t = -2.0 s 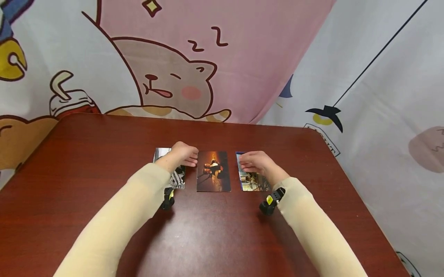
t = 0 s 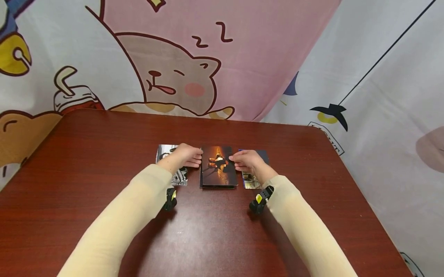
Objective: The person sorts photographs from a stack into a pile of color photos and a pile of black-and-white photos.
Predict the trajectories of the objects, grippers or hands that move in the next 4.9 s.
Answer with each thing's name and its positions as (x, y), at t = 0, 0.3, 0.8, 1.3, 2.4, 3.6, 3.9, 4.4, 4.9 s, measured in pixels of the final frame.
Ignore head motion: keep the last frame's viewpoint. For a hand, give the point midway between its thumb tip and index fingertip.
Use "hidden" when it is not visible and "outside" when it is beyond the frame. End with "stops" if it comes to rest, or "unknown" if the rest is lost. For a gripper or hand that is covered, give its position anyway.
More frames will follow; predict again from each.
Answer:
color photo of a couple at sunset: (219, 165) (217, 164) (217, 163) (221, 161) (237, 158) (253, 161) (255, 163) (257, 166) (255, 170)
left hand: (206, 153) (211, 153) (209, 152) (212, 150) (229, 149) (242, 151) (245, 154) stops
right hand: (235, 158) (235, 157) (236, 156) (239, 153) (253, 152) (271, 153) (272, 156) (274, 159) (275, 159)

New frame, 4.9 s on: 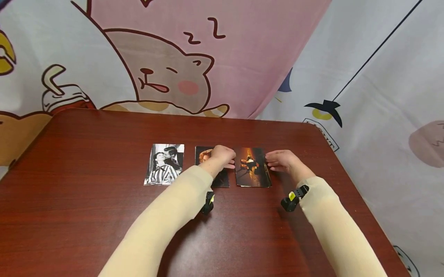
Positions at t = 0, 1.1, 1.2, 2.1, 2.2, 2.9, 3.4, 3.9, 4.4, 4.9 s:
color portrait photo of a red-haired woman: (212, 167) (212, 167) (212, 167) (212, 167) (212, 167) (211, 165) (212, 162) (214, 160) (219, 158) (228, 156)
left hand: (239, 154) (206, 148) (204, 149) (199, 155) (199, 155) (197, 154) (206, 150) (207, 150) (209, 150) (217, 148)
right hand: (271, 157) (242, 154) (239, 154) (233, 156) (233, 156) (233, 154) (229, 153) (230, 153) (234, 151) (243, 149)

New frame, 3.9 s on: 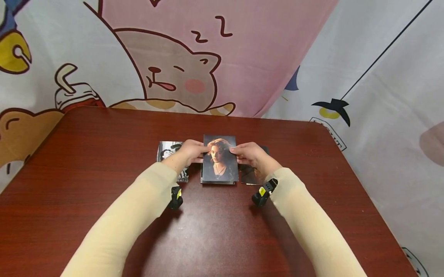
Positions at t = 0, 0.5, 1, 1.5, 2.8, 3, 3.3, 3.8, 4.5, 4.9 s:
color portrait photo of a red-haired woman: (220, 158) (225, 156) (233, 154) (241, 154) (256, 158) (257, 159) (257, 160) (258, 163) stops
left hand: (213, 148) (215, 148) (223, 146) (230, 146) (245, 152) (246, 153) (245, 153) (246, 154) (233, 147) (218, 147)
right hand: (235, 151) (240, 149) (248, 147) (256, 147) (273, 151) (273, 152) (273, 153) (275, 156) (269, 153) (256, 152)

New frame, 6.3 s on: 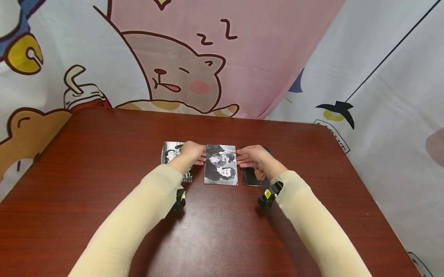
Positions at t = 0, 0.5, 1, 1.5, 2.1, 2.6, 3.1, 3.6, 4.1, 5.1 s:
black-and-white close-up photo of two faces: (221, 164) (222, 160) (223, 158) (222, 156) (215, 155) (208, 155) (200, 155) (191, 155) (184, 157) (180, 162)
left hand: (209, 150) (213, 148) (214, 147) (212, 146) (205, 145) (199, 145) (191, 145) (182, 145) (176, 148) (168, 150)
right hand: (243, 152) (240, 152) (238, 150) (237, 150) (231, 149) (225, 149) (218, 148) (209, 150) (203, 151) (200, 152)

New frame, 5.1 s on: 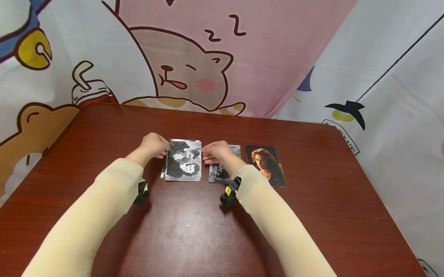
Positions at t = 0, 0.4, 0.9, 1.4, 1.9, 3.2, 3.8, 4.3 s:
left hand: (174, 148) (183, 142) (201, 144) (214, 148) (211, 147) (217, 147) stops
right hand: (206, 150) (214, 147) (226, 148) (240, 149) (245, 151) (247, 149) (244, 151) (243, 150)

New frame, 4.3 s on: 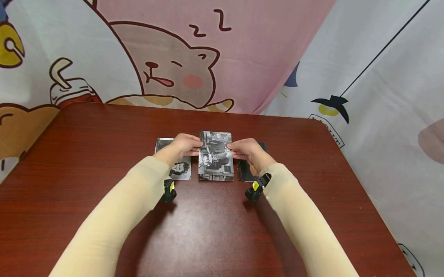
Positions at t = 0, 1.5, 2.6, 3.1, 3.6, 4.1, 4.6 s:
black-and-white photo of a street scene: (216, 153) (195, 150) (178, 153) (176, 155) stops
left hand: (207, 142) (185, 141) (167, 144) (165, 146) (162, 144) (174, 139) (195, 141)
right hand: (232, 147) (214, 143) (198, 145) (197, 148) (197, 146) (209, 144) (225, 144)

